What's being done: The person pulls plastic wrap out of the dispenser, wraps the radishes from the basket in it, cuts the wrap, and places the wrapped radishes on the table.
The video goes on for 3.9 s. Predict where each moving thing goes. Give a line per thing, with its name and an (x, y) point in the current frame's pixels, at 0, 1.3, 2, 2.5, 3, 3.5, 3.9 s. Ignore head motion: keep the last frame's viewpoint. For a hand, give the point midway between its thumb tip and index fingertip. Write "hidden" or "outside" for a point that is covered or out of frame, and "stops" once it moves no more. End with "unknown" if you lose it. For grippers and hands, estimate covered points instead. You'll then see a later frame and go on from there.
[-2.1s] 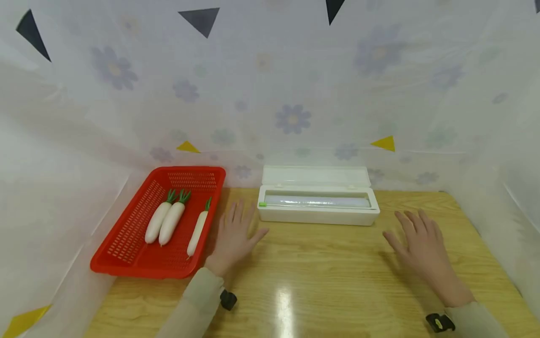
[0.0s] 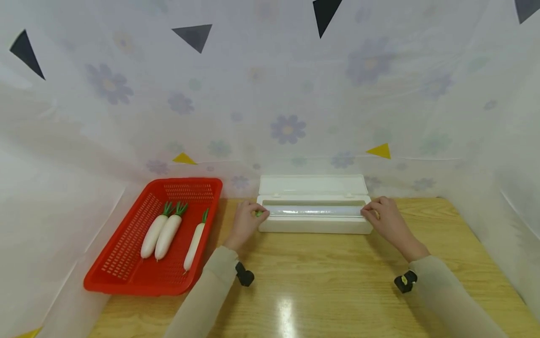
clear plastic wrap: (315, 212) (314, 209) (315, 205) (317, 199) (317, 194) (318, 189) (319, 187)
left hand: (271, 213) (270, 205) (269, 198) (267, 188) (263, 181) (262, 172) (259, 168)
right hand: (365, 214) (364, 208) (368, 202) (375, 192) (378, 182) (385, 174) (390, 169)

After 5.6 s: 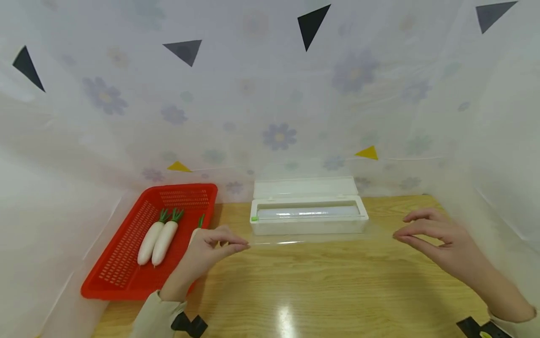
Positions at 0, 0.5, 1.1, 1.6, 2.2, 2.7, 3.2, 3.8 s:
clear plastic wrap: (316, 227) (317, 253) (313, 262) (313, 264) stops
left hand: (247, 245) (253, 286) (262, 311) (264, 315) (268, 305) (268, 306) (268, 303) (236, 231)
right hand: (402, 239) (401, 290) (381, 311) (378, 314) (375, 304) stops

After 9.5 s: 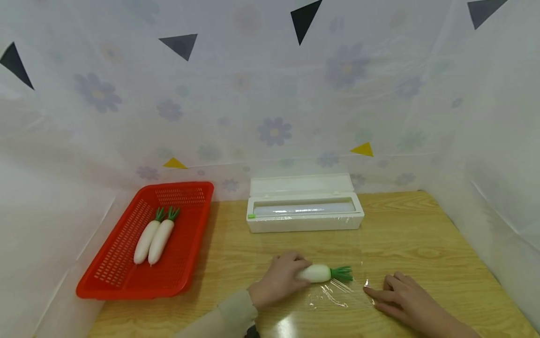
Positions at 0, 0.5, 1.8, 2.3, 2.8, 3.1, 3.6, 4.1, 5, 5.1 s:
left hand: (314, 274) (314, 272) (309, 271) (294, 274) (272, 299) (273, 305) (273, 304) (274, 304) (273, 301) (272, 298)
right hand: (372, 299) (372, 299) (371, 298) (372, 300) (377, 312) (375, 307) (375, 300) (377, 303) (374, 284) (375, 282)

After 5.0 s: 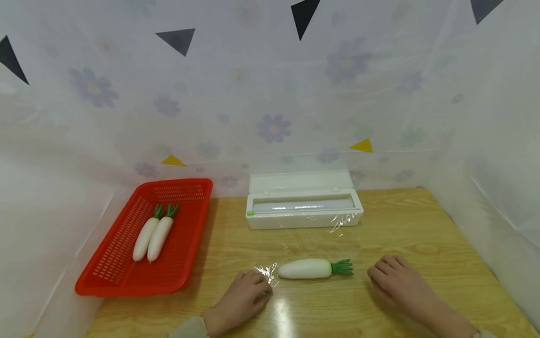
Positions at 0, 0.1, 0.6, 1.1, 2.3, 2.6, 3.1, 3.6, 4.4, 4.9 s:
white radish with green top: (309, 269) (309, 269) (309, 269) (309, 269) (308, 265) (308, 265) (307, 261) (306, 255) (307, 247) (303, 244)
clear plastic wrap: (310, 256) (310, 256) (309, 250) (309, 248) (308, 249) (307, 248) (307, 246) (306, 243) (307, 239) (304, 237)
left hand: (273, 297) (272, 294) (270, 269) (270, 263) (301, 272) (302, 269) (301, 264) (300, 256) (299, 248) (296, 243)
right hand: (373, 280) (374, 278) (371, 267) (368, 264) (332, 274) (328, 270) (326, 263) (321, 253) (322, 246) (322, 242)

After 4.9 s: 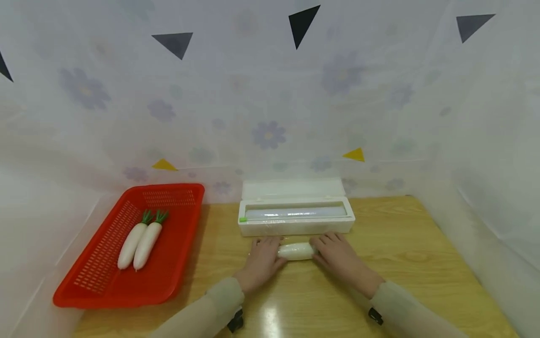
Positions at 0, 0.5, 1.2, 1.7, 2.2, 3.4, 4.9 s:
left hand: (289, 250) (287, 251) (285, 245) (285, 245) (284, 244) (253, 215) (250, 218)
right hand: (315, 249) (315, 250) (314, 246) (314, 245) (314, 245) (290, 225) (245, 219)

